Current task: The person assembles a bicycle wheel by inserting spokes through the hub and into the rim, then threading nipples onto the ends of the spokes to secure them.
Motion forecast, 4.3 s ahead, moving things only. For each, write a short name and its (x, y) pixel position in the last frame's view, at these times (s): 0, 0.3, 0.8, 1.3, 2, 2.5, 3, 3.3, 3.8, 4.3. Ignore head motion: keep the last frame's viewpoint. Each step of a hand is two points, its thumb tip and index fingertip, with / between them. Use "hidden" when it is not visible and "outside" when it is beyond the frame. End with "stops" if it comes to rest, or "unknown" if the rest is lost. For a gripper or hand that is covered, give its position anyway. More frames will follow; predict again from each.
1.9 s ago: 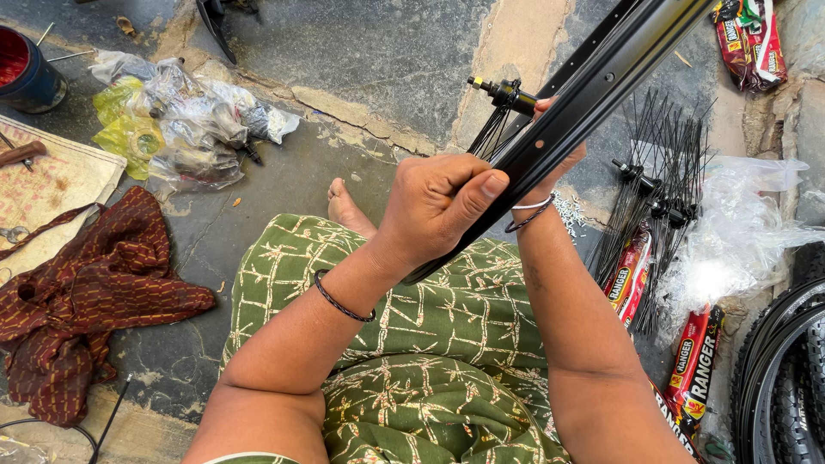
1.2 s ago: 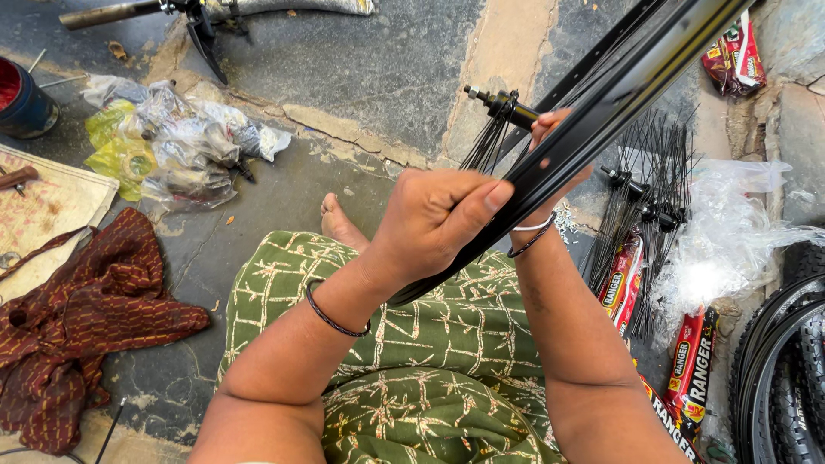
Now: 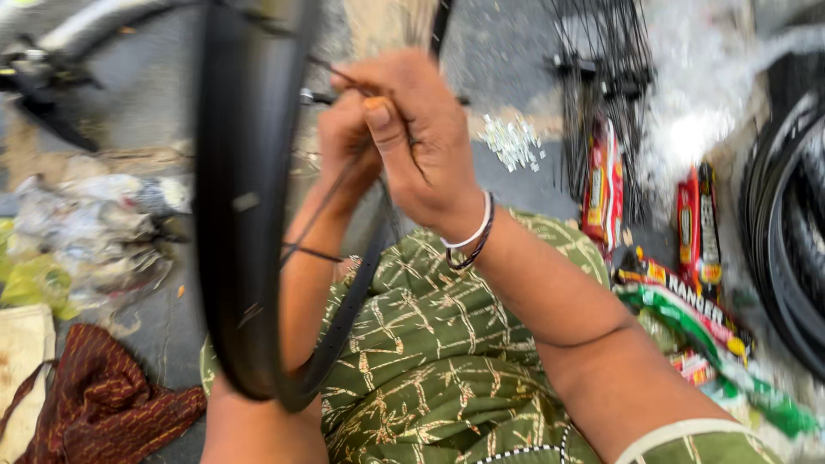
black bicycle wheel rim: (245, 193) (349, 285) (373, 199) (193, 162) (402, 106) (451, 118) stops
black wheel hub with spokes: (374, 99) (369, 78) (376, 68) (372, 92) (372, 103) (364, 101) stops
small silver spoke nipple: hidden hidden hidden hidden outside (341, 46) (324, 33) (316, 28) (309, 24) outside
left hand: (396, 110)/(389, 120) (393, 98)/(388, 105) (411, 114)/(399, 111) (402, 124)/(395, 125) (422, 128)/(424, 116) (417, 121)/(425, 98) stops
right hand: (402, 98)/(387, 74) (539, 65)/(550, 64) (503, 137)/(513, 137) (539, 103)/(536, 100) outside outside/(323, 6) (360, 10)/outside (340, 10)/outside (329, 13)/outside (327, 76)/outside

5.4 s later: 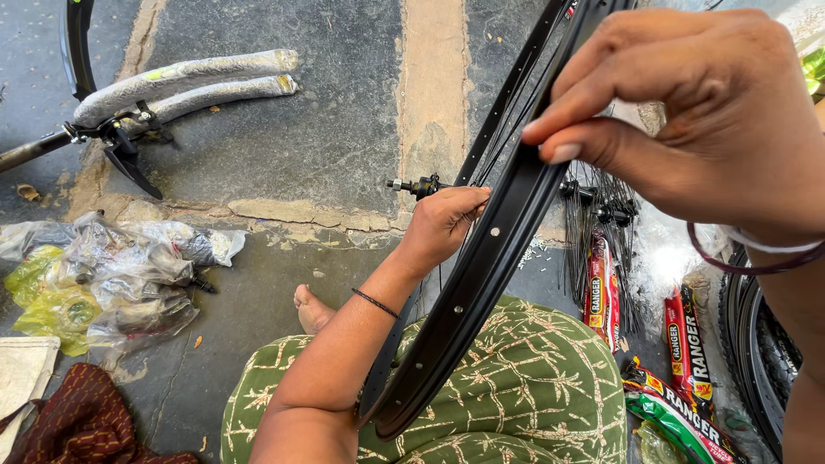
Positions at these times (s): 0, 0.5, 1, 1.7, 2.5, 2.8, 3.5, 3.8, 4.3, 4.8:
black bicycle wheel rim: (511, 209) (517, 212) (522, 209) (232, 258) (460, 279) (321, 225) (512, 225) (517, 217) (508, 221) (504, 212)
black wheel hub with spokes: (437, 188) (436, 186) (437, 187) (425, 180) (462, 175) (444, 183) (408, 191) stops
small silver spoke nipple: hidden (563, 132) (576, 125) (218, 119) (257, 197) (271, 226) (586, 101) (593, 86) (576, 78) (571, 76)
left hand: (483, 206)/(490, 189) (481, 207)/(488, 188) (481, 207)/(488, 187) (426, 192)/(436, 192) (471, 200)/(458, 202) (460, 208)/(460, 204) (457, 210)/(464, 190) (465, 208)/(469, 191) (476, 205)/(475, 193) (473, 206)/(474, 191)
right hand: (539, 151)/(554, 127) (538, 167)/(569, 128) (560, 160)/(558, 142) unknown

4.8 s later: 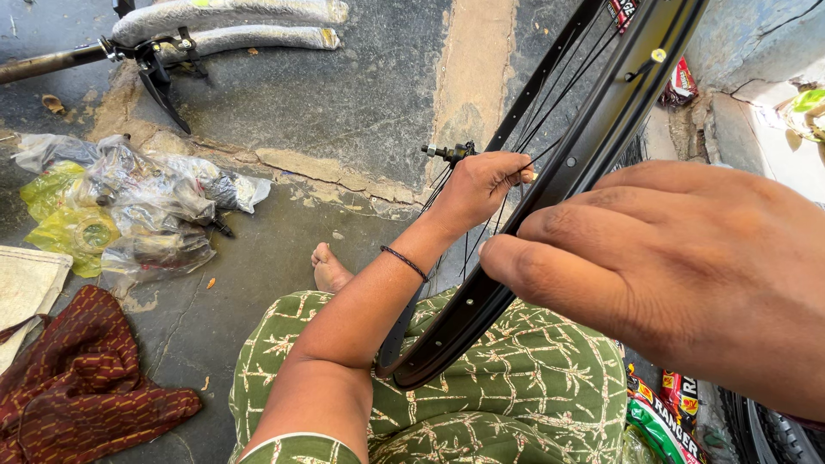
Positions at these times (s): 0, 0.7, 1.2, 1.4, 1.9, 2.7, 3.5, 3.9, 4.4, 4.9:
black bicycle wheel rim: (557, 187) (553, 173) (548, 165) (552, 163) (557, 167) (547, 170) (548, 171) (541, 198) (566, 152) (512, 96)
black wheel hub with spokes: (467, 156) (468, 158) (469, 157) (470, 158) (472, 159) (474, 160) (477, 162) (529, 156) (565, 155) (543, 120)
small silver spoke nipple: (659, 55) (626, 74) (610, 81) (611, 85) (612, 94) (607, 92) (604, 100) outside hidden hidden
left hand: (526, 177)/(529, 161) (516, 176)/(525, 158) (519, 180)/(529, 166) (521, 183)/(532, 167) (525, 186)/(534, 171) (525, 195)/(527, 188) (528, 189)/(533, 177) (464, 151)/(471, 103) (547, 170)/(564, 91) (488, 140)/(523, 79)
right hand: (581, 302)/(506, 251) (518, 292)/(511, 258) (508, 316)/(512, 289) (507, 296)/(507, 279) (527, 319)/(534, 302) (502, 310)/(505, 293) (498, 320)/(501, 290) (569, 180)/(555, 147) (634, 100)/(636, 83) (548, 117)/(533, 93)

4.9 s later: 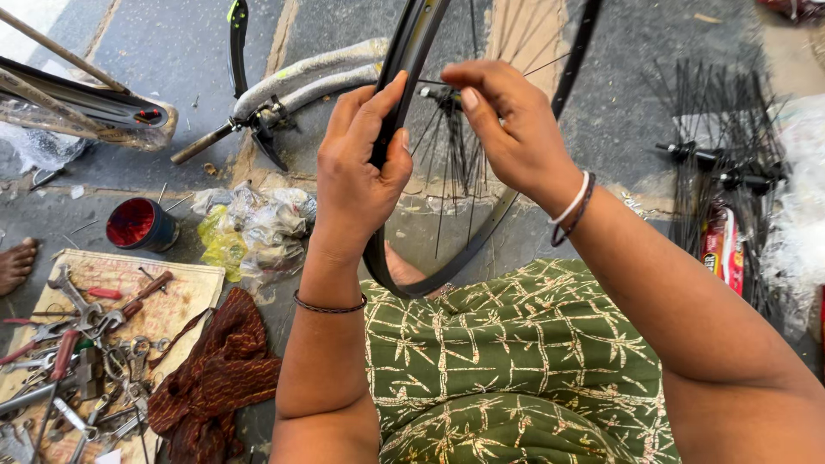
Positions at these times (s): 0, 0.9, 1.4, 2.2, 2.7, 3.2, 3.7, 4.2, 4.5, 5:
black bicycle wheel rim: (400, 90) (415, 88) (445, 82) (447, 74) (447, 79) (448, 84) (451, 89) (447, 92) (457, 98) (417, 137)
black wheel hub with spokes: (454, 99) (503, 106) (516, 108) (537, 106) (545, 109) (546, 106) (549, 109) (547, 107) (561, 116) (513, 107)
small silver spoke nipple: hidden hidden hidden (441, 83) (441, 88) (446, 81) (450, 84) (456, 87) (459, 89) (455, 66)
left hand: (398, 131)/(396, 74) (412, 128)/(413, 79) (426, 138)/(428, 83) (425, 141)/(425, 83) (426, 145)/(430, 85) (427, 142)/(431, 84) (432, 142)/(436, 84) (433, 142)/(438, 85) (444, 143)/(445, 87) (415, 207)/(375, 163)
right hand: (468, 94)/(451, 76) (435, 85)/(428, 77) (430, 88)/(455, 83) (430, 97)/(458, 86) (442, 94)/(448, 80) (446, 106)/(451, 79) (438, 91)/(465, 79) (447, 100)/(447, 85) (459, 91)/(469, 79) (567, 142)/(571, 127)

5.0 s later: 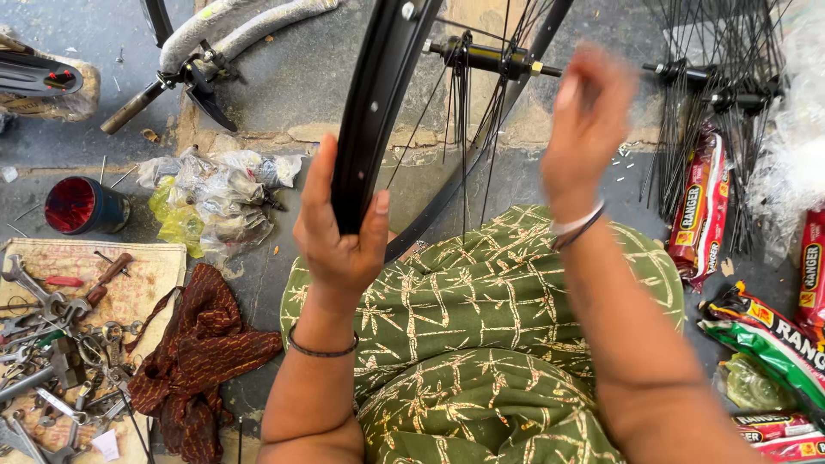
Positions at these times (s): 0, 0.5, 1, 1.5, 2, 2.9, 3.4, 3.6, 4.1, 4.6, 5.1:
black bicycle wheel rim: (374, 110) (391, 104) (399, 103) (398, 99) (365, 106) (402, 102) (393, 106) (393, 100) (384, 95) (346, 88) (337, 102)
black wheel hub with spokes: (487, 58) (474, 70) (463, 72) (474, 61) (462, 55) (473, 60) (459, 60) (460, 64) (471, 57) (480, 53) (472, 52)
left hand: (384, 194)/(326, 150) (407, 158)/(346, 93) (414, 162)/(353, 97) (415, 159)/(349, 100) (389, 154)/(322, 93) (412, 156)/(359, 94) (406, 157)/(347, 95) (409, 160)/(351, 98) (405, 157)/(339, 98) (373, 135)/(347, 109) (404, 139)/(399, 117)
right hand: (559, 89)/(563, 69) (450, 169)/(449, 123) (392, 63)/(401, 25) (410, 48)/(394, 36) (419, 193)/(413, 162) (395, 81)/(398, 61) (419, 154)/(421, 117) (409, 135)/(409, 112) (399, 53)/(418, 8) (460, 189)/(457, 161) (421, 145)/(418, 84)

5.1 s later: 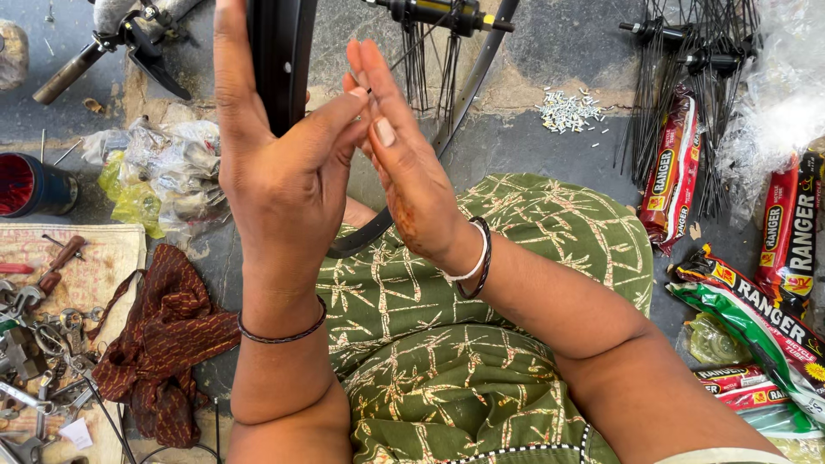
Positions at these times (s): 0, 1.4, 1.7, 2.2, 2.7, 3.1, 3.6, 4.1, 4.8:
black bicycle wheel rim: (280, 71) (295, 57) (290, 55) (257, 57) (365, 97) (395, 113) (396, 104) (388, 109) (399, 246)
black wheel hub with spokes: (436, 12) (449, 21) (437, 23) (426, 19) (436, 67) (409, 64) (391, 53) (358, 60) (380, 22)
left hand: (362, 115)/(355, 90) (377, 111)/(364, 102) (373, 111)/(358, 103) (341, 102)/(328, 99) (399, 166)/(349, 99) (374, 174)/(367, 115) (382, 183)/(383, 117) (371, 186)/(377, 125) (193, 260)/(210, 224)
right hand: (383, 122)/(379, 51) (438, 136)/(447, 133) (438, 127)/(442, 133) (407, 163)/(414, 153) (458, 58)/(437, 59) (438, 95)/(426, 81) (428, 96)/(416, 86) (633, 50)/(635, 44) (587, 134)/(622, 137)

